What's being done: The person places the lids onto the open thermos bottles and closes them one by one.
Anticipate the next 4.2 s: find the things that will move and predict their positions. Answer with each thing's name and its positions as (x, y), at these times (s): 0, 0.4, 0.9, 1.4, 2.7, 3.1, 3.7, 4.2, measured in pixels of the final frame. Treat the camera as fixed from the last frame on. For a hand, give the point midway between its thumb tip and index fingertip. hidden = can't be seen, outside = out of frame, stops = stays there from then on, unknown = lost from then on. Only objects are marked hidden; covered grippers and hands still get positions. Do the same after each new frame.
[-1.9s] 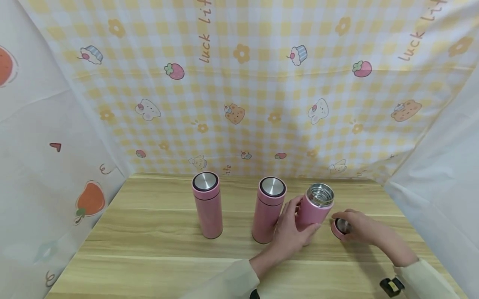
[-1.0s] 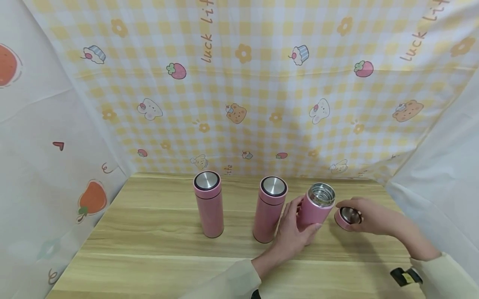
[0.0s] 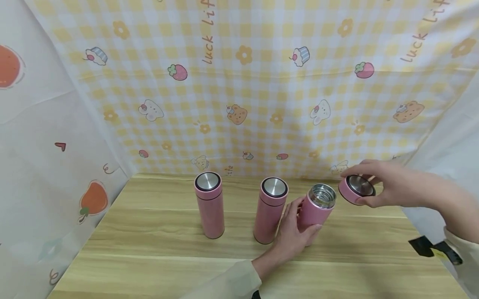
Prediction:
pink thermos lid with steel top: (357, 189) (349, 183) (333, 187) (327, 190) (323, 192) stops
right hand: (346, 192) (340, 187) (323, 192) (318, 193) (314, 196) (313, 191) (318, 197) (317, 197)

